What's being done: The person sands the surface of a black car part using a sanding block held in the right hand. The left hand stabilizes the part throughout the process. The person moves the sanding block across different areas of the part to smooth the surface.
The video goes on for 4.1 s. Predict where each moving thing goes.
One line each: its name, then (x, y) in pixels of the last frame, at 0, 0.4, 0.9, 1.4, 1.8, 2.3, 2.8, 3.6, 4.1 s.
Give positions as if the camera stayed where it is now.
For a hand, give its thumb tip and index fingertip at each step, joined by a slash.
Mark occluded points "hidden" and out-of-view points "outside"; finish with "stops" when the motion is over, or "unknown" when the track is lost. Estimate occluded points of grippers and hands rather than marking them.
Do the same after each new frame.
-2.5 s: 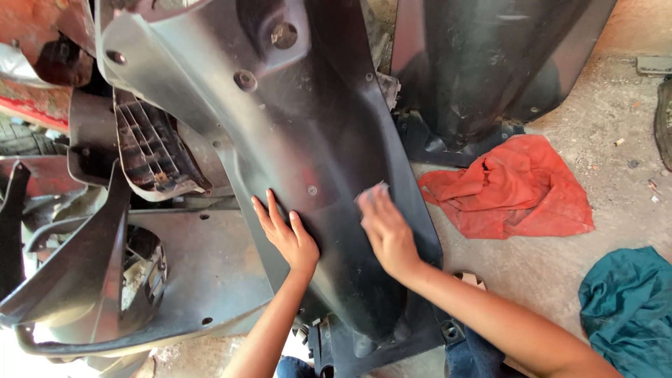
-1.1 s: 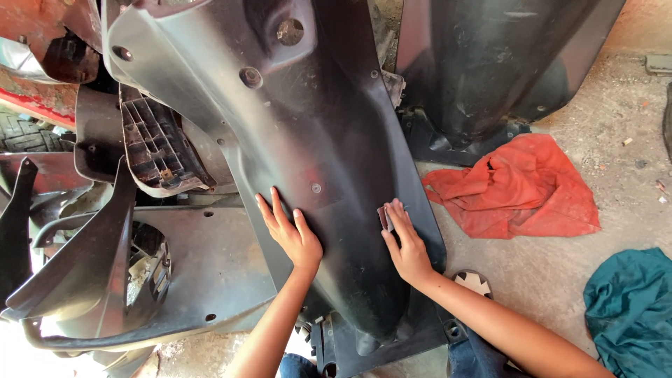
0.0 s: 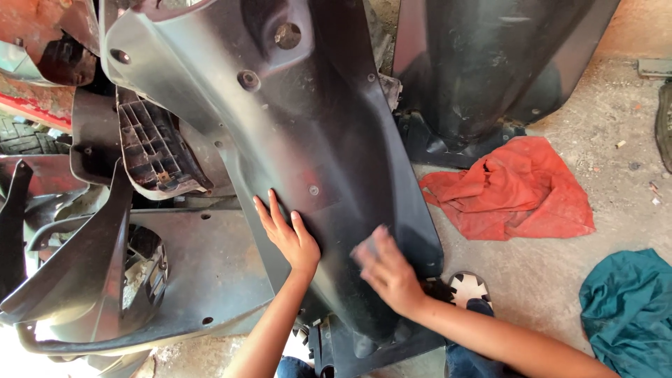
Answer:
small grey sanding pad: (366, 248) (376, 238) (378, 229) (372, 249) (378, 241) (381, 233) (416, 205) (405, 185) (398, 220)
large black plastic body panel: (313, 160) (313, 160) (313, 160) (313, 160) (313, 160) (313, 160) (312, 162) (307, 148) (304, 149)
left hand: (294, 212)/(269, 193) (294, 215)/(270, 194) (295, 215)/(270, 194) (293, 214)/(269, 193) (292, 215)/(267, 196) (295, 218)/(268, 198) (253, 233)/(256, 234) (245, 206)/(217, 204) (324, 208)/(288, 185)
right hand: (368, 266)/(365, 242) (372, 260)/(370, 235) (373, 250)/(369, 229) (371, 271)/(365, 253) (376, 264)/(369, 245) (379, 254)/(373, 234) (410, 222)/(421, 195) (401, 206)/(402, 180) (409, 232)/(394, 217)

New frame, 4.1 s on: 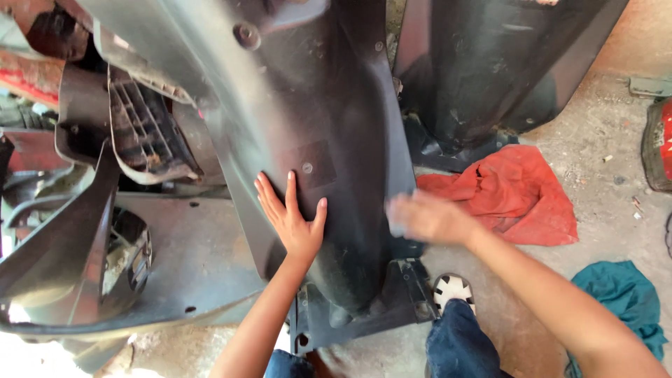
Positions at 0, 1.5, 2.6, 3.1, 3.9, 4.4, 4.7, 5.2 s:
small grey sanding pad: (397, 214) (405, 169) (397, 192) (400, 185) (416, 224) (399, 231) (399, 240) (398, 243)
right hand: (406, 226)/(393, 210) (403, 186)/(396, 161) (403, 204)/(392, 183) (403, 200)/(393, 179) (422, 239)/(408, 218) (407, 242)/(391, 228) (411, 250)/(395, 237) (411, 253)/(394, 242)

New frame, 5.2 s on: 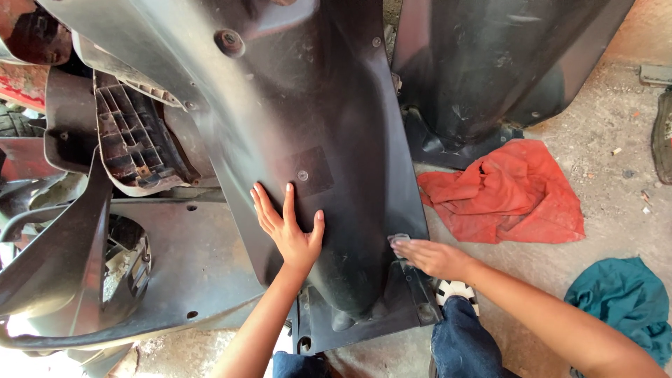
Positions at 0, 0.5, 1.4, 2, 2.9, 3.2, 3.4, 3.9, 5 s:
small grey sanding pad: (399, 245) (402, 249) (404, 248) (413, 250) (402, 255) (399, 256) (400, 261) (402, 258) (403, 246)
right hand: (412, 256)/(395, 244) (414, 253)/(394, 242) (420, 253)/(398, 244) (433, 256)/(410, 247) (417, 266)/(397, 254) (414, 260)/(397, 251) (410, 263)/(401, 256) (407, 260)/(390, 251) (416, 259)/(395, 247)

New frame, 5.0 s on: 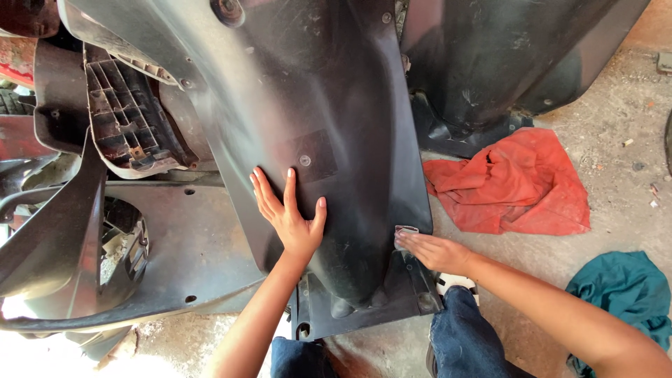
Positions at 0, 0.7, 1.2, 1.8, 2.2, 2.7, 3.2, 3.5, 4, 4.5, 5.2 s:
small grey sanding pad: (405, 236) (399, 265) (394, 271) (398, 257) (401, 259) (394, 290) (394, 249) (396, 252) (391, 252) (394, 253) (393, 264)
left hand: (323, 196)/(289, 169) (322, 192)/(289, 166) (321, 191)/(288, 164) (329, 188)/(291, 158) (343, 218)/(288, 166) (345, 225)/(293, 175) (341, 217)/(280, 164) (344, 218)/(281, 165) (342, 225)/(285, 164) (345, 227)/(284, 166) (342, 219)/(300, 187)
right hand: (418, 250)/(398, 237) (403, 287)/(389, 276) (401, 289)/(387, 278) (401, 275)/(390, 266) (396, 275)/(391, 264) (400, 299)/(389, 290) (393, 267)/(384, 257) (397, 272)/(388, 259) (391, 276)/(383, 263) (392, 270)/(384, 253) (393, 283)/(383, 269)

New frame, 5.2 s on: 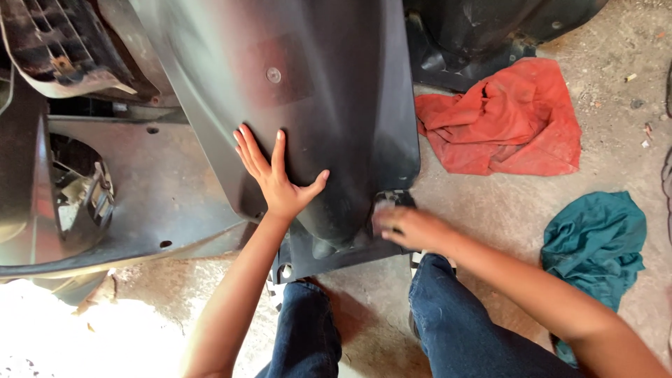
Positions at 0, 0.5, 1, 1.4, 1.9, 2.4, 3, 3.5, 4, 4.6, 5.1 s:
small grey sanding pad: (383, 217) (381, 222) (380, 235) (387, 234) (390, 228) (384, 235) (394, 216) (395, 201) (387, 207) (389, 211) (378, 234)
right hand: (383, 237)/(372, 223) (386, 239)/(378, 236) (388, 249)/(376, 242) (406, 244)/(388, 232) (412, 252)/(382, 230) (394, 250)/(375, 233) (404, 233)/(386, 216) (397, 218)/(386, 205) (395, 215)/(383, 200) (393, 224)/(379, 210) (391, 240)/(370, 230)

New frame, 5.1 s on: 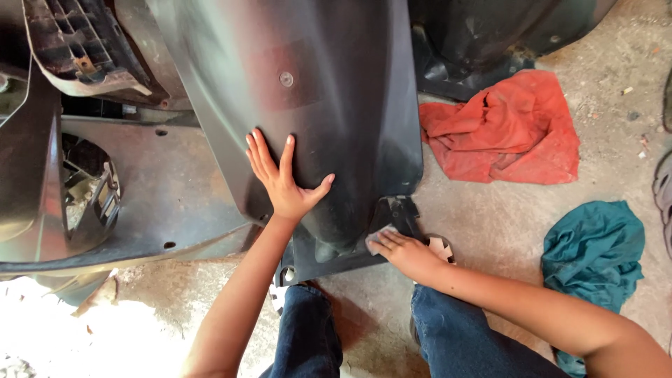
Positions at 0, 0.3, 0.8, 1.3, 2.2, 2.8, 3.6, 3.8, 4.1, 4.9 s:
small grey sanding pad: (381, 239) (378, 248) (404, 228) (402, 262) (403, 225) (391, 210) (379, 226) (381, 221) (373, 247) (379, 257)
right hand: (394, 246)/(373, 235) (398, 257)/(371, 248) (418, 250)/(389, 237) (423, 269)/(392, 259) (419, 232)/(393, 222) (400, 230)/(383, 220) (393, 236)/(371, 230) (392, 237)/(369, 228) (392, 259)/(369, 249) (397, 268)/(375, 252)

